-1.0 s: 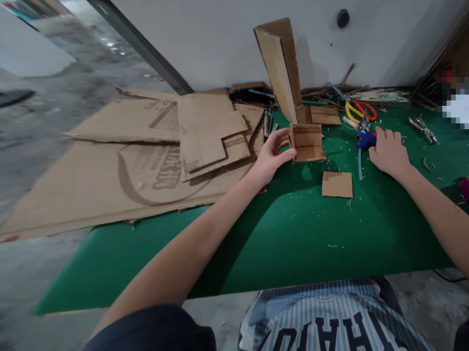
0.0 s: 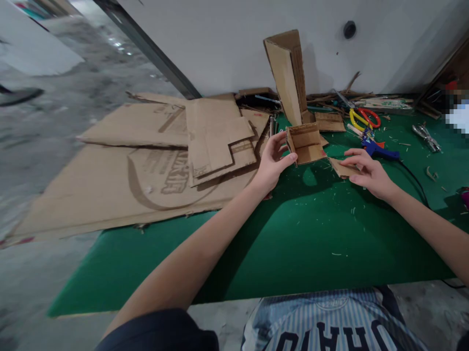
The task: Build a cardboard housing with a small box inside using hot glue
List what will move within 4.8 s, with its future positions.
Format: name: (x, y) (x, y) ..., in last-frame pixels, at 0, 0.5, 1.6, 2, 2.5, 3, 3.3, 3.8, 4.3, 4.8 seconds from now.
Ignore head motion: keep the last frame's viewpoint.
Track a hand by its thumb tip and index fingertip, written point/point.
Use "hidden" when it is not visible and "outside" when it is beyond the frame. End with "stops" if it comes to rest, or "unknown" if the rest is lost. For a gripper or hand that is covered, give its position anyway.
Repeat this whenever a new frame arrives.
small open cardboard box: (306, 143) (306, 143) (318, 157) (320, 158) (321, 158) (322, 158) stops
small rectangular cardboard panel: (344, 168) (350, 157) (334, 158) (332, 161) stops
left hand: (293, 158)/(285, 134) (301, 161)/(287, 131) (313, 176)/(304, 137) (314, 176)/(306, 139) (314, 175)/(311, 143) (314, 176)/(312, 144) (315, 177)/(312, 145) (315, 176)/(313, 145) (312, 176)/(313, 145) (312, 175)/(313, 146)
right hand: (345, 177)/(339, 167) (352, 160)/(348, 155) (333, 157)/(339, 156) (333, 159)/(338, 157) (332, 159)/(334, 157) (331, 160)/(334, 156) (331, 160)/(331, 155) stops

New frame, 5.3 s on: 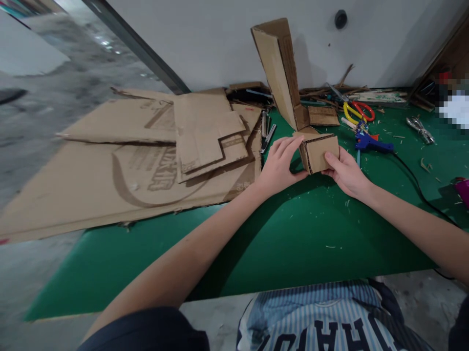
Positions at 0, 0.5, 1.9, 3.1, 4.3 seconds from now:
small rectangular cardboard panel: (322, 154) (323, 155) (325, 165) (315, 161) (314, 161)
left hand: (305, 169)/(305, 138) (312, 182)/(304, 141) (311, 165)/(307, 156) (324, 173)/(310, 145) (324, 173)/(306, 141)
right hand: (324, 151)/(324, 148) (323, 152)/(324, 149) (325, 165)/(319, 153) (323, 176)/(313, 147) (322, 179)/(308, 153)

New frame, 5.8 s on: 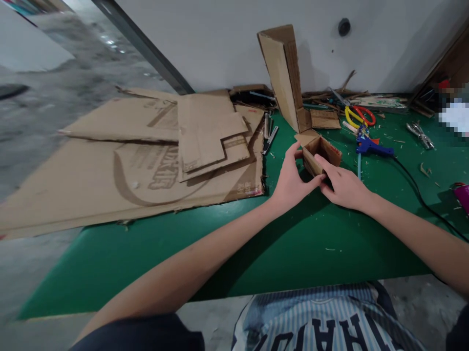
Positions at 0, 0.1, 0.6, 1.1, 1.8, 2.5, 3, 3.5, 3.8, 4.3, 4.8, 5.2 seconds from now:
small open cardboard box: (322, 158) (321, 158) (319, 163) (315, 166) stops
small rectangular cardboard panel: (313, 164) (313, 164) (306, 162) (302, 166) stops
small tan cardboard piece: (307, 136) (307, 136) (307, 136) (307, 136) (307, 136) (307, 136) (307, 136) (297, 140) (295, 123) (316, 161) (317, 157) (330, 145)
left hand: (321, 176)/(301, 142) (322, 175)/(301, 143) (310, 182)/(302, 131) (308, 189)/(307, 137) (309, 186)/(307, 144) (311, 185)/(310, 148) (303, 144)/(302, 133) (298, 149)/(290, 134) (296, 138)/(291, 121) (322, 180)/(321, 148) (306, 183)/(314, 139) (300, 168)/(288, 156)
right hand: (322, 181)/(310, 152) (321, 183)/(308, 155) (325, 177)/(331, 140) (321, 182)/(329, 135) (323, 182)/(325, 141) (323, 182)/(324, 141) (325, 183)/(324, 140) (330, 175)/(331, 139) (326, 184)/(328, 141) (325, 180)/(325, 149) (328, 176)/(324, 147) (345, 161)/(337, 138)

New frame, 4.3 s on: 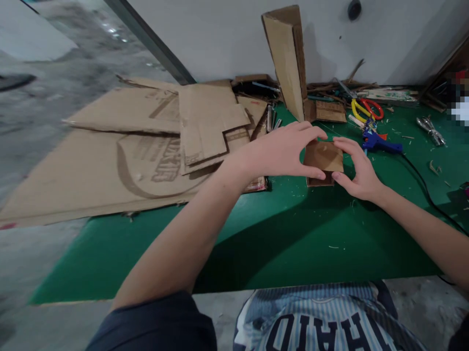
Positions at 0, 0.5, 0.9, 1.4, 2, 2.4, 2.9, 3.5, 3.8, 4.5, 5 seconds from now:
small tan cardboard piece: (324, 157) (325, 152) (339, 139) (343, 134) (345, 137) (346, 133) (344, 145) (345, 140) (335, 140) (340, 149) (343, 150)
left hand: (327, 176)/(326, 143) (311, 179)/(319, 134) (304, 164)/(292, 151) (322, 137)/(308, 150) (277, 131)/(291, 103) (285, 135)/(299, 106) (327, 156)/(330, 122) (330, 153)/(330, 136) (328, 153)/(328, 134) (318, 183)/(330, 127) (330, 177)/(330, 112)
right hand: (331, 177)/(331, 144) (333, 173)/(331, 142) (352, 158)/(345, 133) (354, 161)/(349, 131) (355, 155)/(352, 133) (356, 153)/(352, 133) (354, 163)/(343, 140) (358, 155)/(352, 130) (348, 144)/(346, 133) (352, 138)/(350, 136) (350, 139)/(350, 137)

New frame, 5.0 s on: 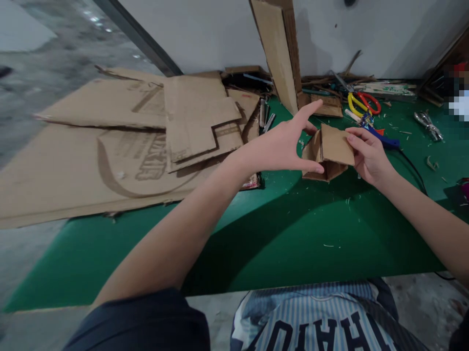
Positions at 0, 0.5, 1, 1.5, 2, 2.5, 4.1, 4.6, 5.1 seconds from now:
blue hot glue gun: (380, 138) (380, 138) (380, 138) (380, 138) (380, 138) (380, 138) (380, 138) (380, 138) (368, 131)
small open cardboard box: (322, 161) (320, 158) (322, 159) (321, 150) (320, 150) (318, 153) (307, 191) (316, 178) hidden
small tan cardboard piece: (338, 145) (337, 147) (334, 135) (330, 125) (328, 127) (326, 132) (337, 146) stops
left hand: (325, 174)/(325, 105) (327, 172)/(334, 109) (323, 141)/(325, 125) (316, 124)/(318, 131) (321, 129)/(314, 130) (319, 133)/(314, 132) (311, 172)/(331, 150) (313, 164)/(330, 152) unknown
right hand: (346, 134)/(346, 133) (343, 138)/(343, 137) (357, 130)/(346, 127) (329, 190)/(337, 123) (323, 183)/(327, 148) (329, 182)/(328, 145) (325, 166)/(320, 165) (330, 156)/(325, 158) (364, 142)/(366, 131)

